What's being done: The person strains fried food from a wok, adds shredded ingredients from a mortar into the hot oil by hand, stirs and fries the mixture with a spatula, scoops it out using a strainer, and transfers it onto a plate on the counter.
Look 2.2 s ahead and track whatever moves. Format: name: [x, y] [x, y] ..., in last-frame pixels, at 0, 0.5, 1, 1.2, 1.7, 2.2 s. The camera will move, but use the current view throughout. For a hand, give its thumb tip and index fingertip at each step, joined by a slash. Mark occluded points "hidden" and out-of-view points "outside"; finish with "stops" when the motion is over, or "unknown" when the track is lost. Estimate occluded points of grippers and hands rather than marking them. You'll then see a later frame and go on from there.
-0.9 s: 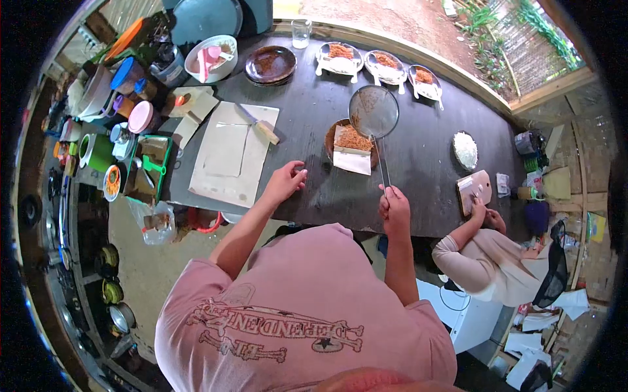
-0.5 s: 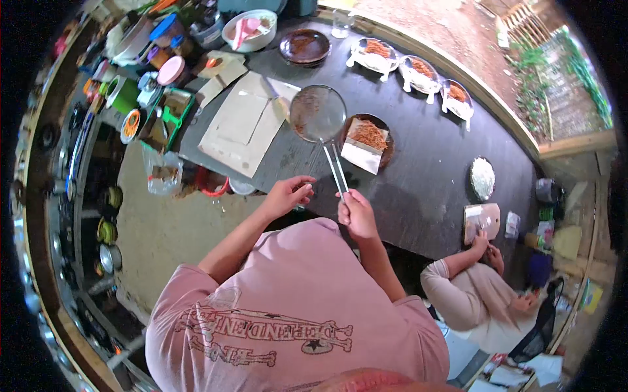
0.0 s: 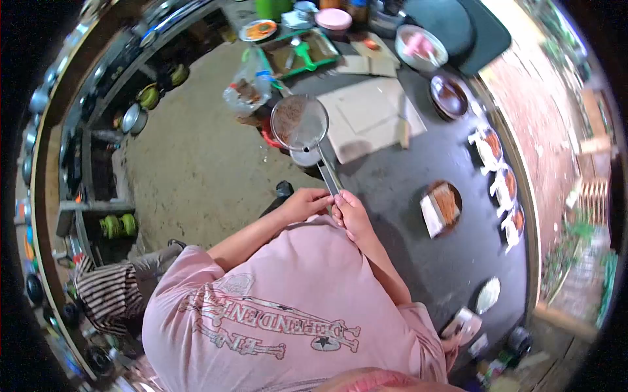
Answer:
metal mesh strainer with long handle: [300, 125] [191, 106] [158, 86] [158, 71] [153, 41] [152, 25]
left hand: [330, 197]/[331, 203] [220, 140]/[228, 143] [180, 102]/[185, 104] [177, 84]/[181, 86] [163, 51]/[167, 51] [160, 33]/[163, 34]
right hand: [337, 193]/[332, 199] [226, 137]/[223, 144] [182, 100]/[181, 106] [180, 83]/[178, 87] [165, 52]/[165, 55] [160, 34]/[161, 36]

